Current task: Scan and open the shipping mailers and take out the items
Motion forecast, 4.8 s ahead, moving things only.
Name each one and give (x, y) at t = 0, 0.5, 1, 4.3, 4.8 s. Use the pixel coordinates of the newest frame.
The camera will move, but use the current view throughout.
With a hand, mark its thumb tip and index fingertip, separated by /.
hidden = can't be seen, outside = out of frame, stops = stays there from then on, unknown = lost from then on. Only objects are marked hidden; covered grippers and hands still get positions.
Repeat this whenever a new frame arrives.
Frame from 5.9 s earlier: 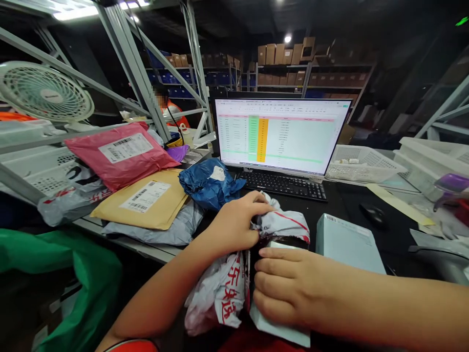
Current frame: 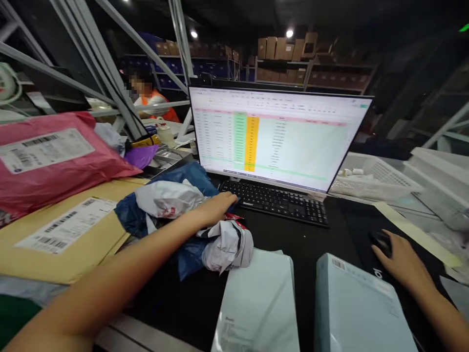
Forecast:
white plastic mailer with red print: (202, 223) (187, 234) (161, 254) (167, 226) (178, 228)
black computer mouse: (381, 242) (390, 248) (390, 247) hidden hidden
right hand: (378, 243)/(386, 232) (382, 248)/(387, 238) (383, 246)/(386, 238) (347, 215)/(348, 212) (323, 208)/(316, 210)

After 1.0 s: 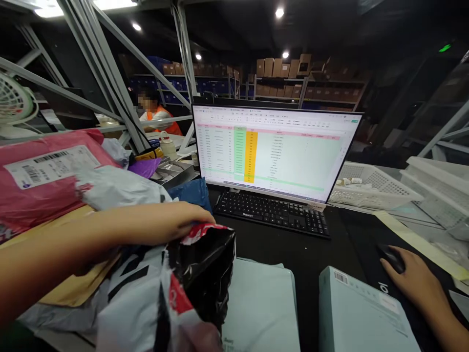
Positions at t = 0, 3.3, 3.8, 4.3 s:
white plastic mailer with red print: (158, 269) (165, 239) (176, 241) (177, 245)
left hand: (191, 226)/(209, 226) (223, 222)/(219, 223) stops
right hand: (384, 258)/(387, 249) (346, 226)/(346, 222) (321, 219)/(315, 220) (327, 217)/(320, 218)

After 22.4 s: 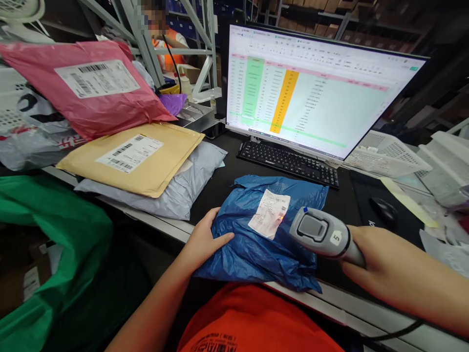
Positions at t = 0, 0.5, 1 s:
gray barcode scanner: (324, 236) (322, 213) (319, 188)
left hand: (234, 231)/(226, 209) (232, 244)/(227, 219) (219, 194)/(217, 191)

